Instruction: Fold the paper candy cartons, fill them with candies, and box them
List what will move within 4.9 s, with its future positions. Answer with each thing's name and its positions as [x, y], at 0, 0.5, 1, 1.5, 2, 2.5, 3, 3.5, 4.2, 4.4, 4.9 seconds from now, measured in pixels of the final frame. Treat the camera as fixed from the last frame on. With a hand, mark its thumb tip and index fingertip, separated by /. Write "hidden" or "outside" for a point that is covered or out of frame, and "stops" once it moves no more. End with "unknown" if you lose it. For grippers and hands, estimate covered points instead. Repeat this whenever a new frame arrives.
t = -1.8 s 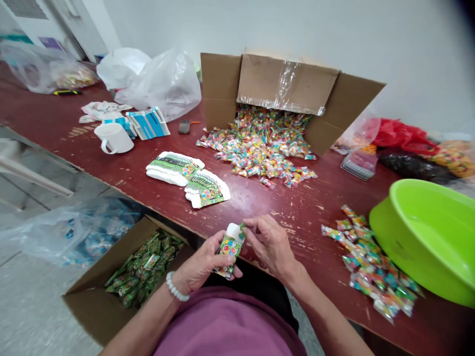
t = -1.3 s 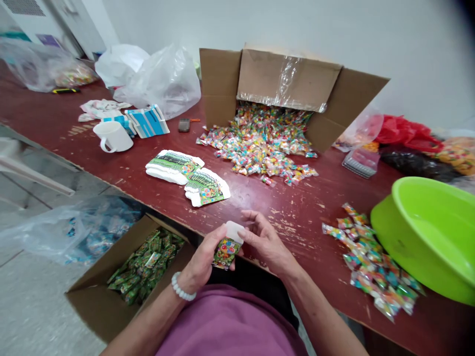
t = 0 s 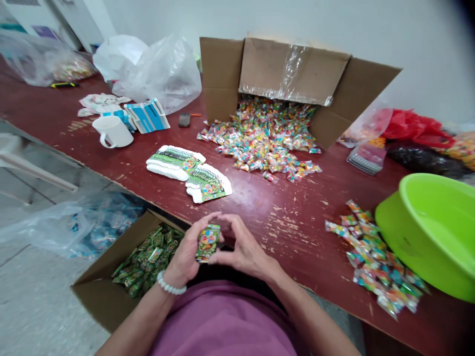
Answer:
green printed candy carton: [212, 191] [212, 191] [215, 195] [224, 229] [226, 240] [241, 226] [229, 250] [228, 236] [235, 231] [230, 226] [232, 247]
left hand: [208, 220]/[217, 214] [187, 211]/[184, 194] [208, 197]/[205, 191] [225, 216]/[236, 227] [226, 228]/[238, 233] [230, 204]/[223, 191] [239, 232]/[245, 245] [237, 261]/[246, 246] [241, 232]/[235, 216] [236, 227]/[220, 204] [235, 233]/[235, 229]
right hand: [213, 251]/[221, 217] [220, 195]/[232, 190] [231, 190]/[234, 194] [240, 204]/[241, 203] [236, 225]/[243, 227] [253, 215]/[257, 218] [239, 235]/[243, 234] [235, 244]/[238, 238] [243, 221]/[241, 225] [242, 220]/[247, 204] [242, 227]/[242, 223]

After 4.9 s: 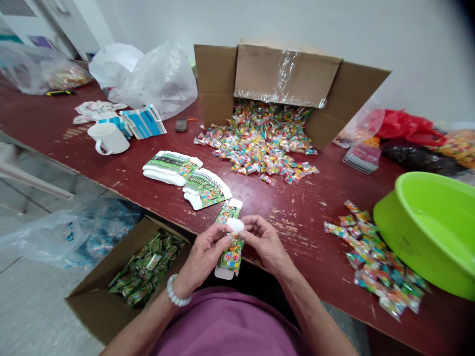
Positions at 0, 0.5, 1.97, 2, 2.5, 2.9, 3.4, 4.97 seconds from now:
green printed candy carton: [231, 253] [228, 253] [210, 232] [210, 230] [225, 244] [230, 251] [227, 250] hidden
green printed candy carton: [228, 214] [228, 214] [228, 214] [228, 214] [228, 214] [228, 214] [228, 214] [225, 223]
red wrapped candy: [268, 179] [268, 179] [261, 194] [260, 199] hidden hidden hidden hidden
left hand: [233, 238]/[234, 234] [228, 226]/[237, 224] [211, 223]/[206, 212] [211, 222]/[205, 211] [233, 246]/[235, 231] [241, 246]/[243, 228] [230, 228]/[240, 229] [140, 240]/[141, 240]
right hand: [240, 232]/[240, 227] [237, 234]/[236, 239] [260, 197]/[263, 198] [258, 202]/[261, 202] [241, 235]/[236, 232] [237, 231]/[231, 233] [234, 234]/[232, 230] [217, 247]/[226, 210]

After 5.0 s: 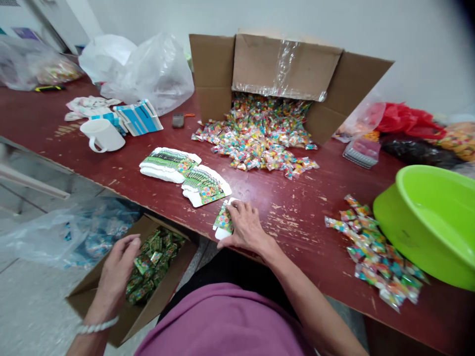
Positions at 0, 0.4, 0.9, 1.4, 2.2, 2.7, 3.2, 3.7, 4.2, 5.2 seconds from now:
green printed candy carton: [225, 220] [221, 239] [227, 239] [224, 256] [233, 241] [234, 253] [229, 257] [234, 248] [233, 248] [236, 251]
left hand: [138, 239]/[139, 238] [224, 245]/[229, 248] [225, 251]/[231, 253] [238, 270]/[244, 265] [239, 242]/[233, 229] [231, 237]/[229, 232] [229, 227]/[242, 231] [234, 225]/[244, 226] [233, 225]/[243, 238] [236, 226]/[244, 221]
right hand: [218, 244]/[225, 206] [215, 273]/[220, 225] [228, 244]/[231, 227] [230, 246]/[234, 249] [241, 228]/[243, 236] [242, 230]/[242, 234] [239, 233]/[239, 235] [239, 227]/[241, 233] [244, 226]/[240, 229] [243, 231]/[247, 236]

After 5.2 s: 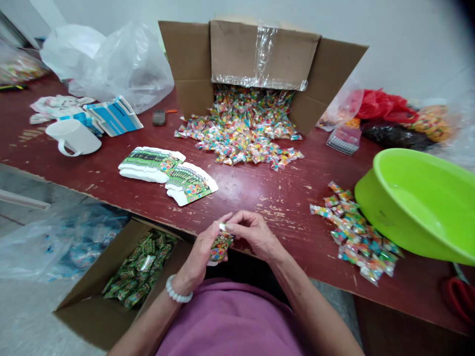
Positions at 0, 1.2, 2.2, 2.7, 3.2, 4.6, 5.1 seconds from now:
green printed candy carton: [220, 247] [212, 250] [220, 242] [208, 254] [196, 266] [214, 256] [213, 259]
handful of colorful wrapped candies: hidden hidden [288, 153] [279, 155] [251, 175] [239, 192] [239, 192]
left hand: [219, 222]/[230, 217] [212, 222]/[226, 225] [220, 218]/[220, 210] unknown
right hand: [225, 227]/[231, 231] [220, 231]/[219, 239] [220, 235]/[222, 223] [282, 149]/[290, 144] [255, 180]/[256, 171] [230, 233]/[229, 220] [222, 237]/[216, 242]

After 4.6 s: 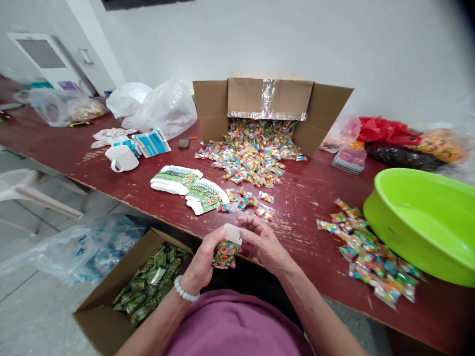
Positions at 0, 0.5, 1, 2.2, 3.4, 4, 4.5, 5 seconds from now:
green printed candy carton: [210, 202] [210, 202] [210, 202] [210, 202] [219, 220] [219, 236] [222, 234] [231, 223]
left hand: [227, 229]/[237, 233] [225, 226]/[237, 228] [223, 224]/[238, 226] [208, 209]/[204, 198] [219, 226]/[209, 228] [220, 218]/[234, 225] [225, 215]/[234, 223] [234, 225]/[238, 224]
right hand: [240, 232]/[239, 223] [233, 235]/[228, 241] [228, 237]/[227, 242] [231, 214]/[230, 216] [222, 220]/[226, 210] [229, 221]/[233, 224] [232, 220]/[237, 224] [242, 218]/[243, 221]

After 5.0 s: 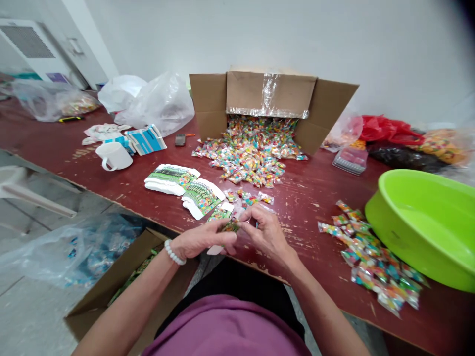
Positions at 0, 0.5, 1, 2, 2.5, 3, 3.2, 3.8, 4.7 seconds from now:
green printed candy carton: [229, 228] [226, 245] [225, 241] [225, 258] [221, 258] [220, 259] [222, 259] [219, 263] [209, 253]
left hand: [232, 231]/[236, 229] [238, 266]/[236, 260] [243, 244]/[241, 246] [225, 241]/[225, 237] [221, 232]/[233, 238] [216, 229]/[235, 232] [219, 230]/[236, 235] [222, 232]/[236, 236] [211, 246]/[206, 235]
right hand: [240, 222]/[242, 226] [233, 249]/[234, 246] [233, 232]/[235, 235] [232, 234]/[232, 227] [229, 238]/[228, 239] [224, 243]/[228, 244] [226, 239]/[229, 243] [225, 244]/[224, 251] [240, 217]/[239, 214]

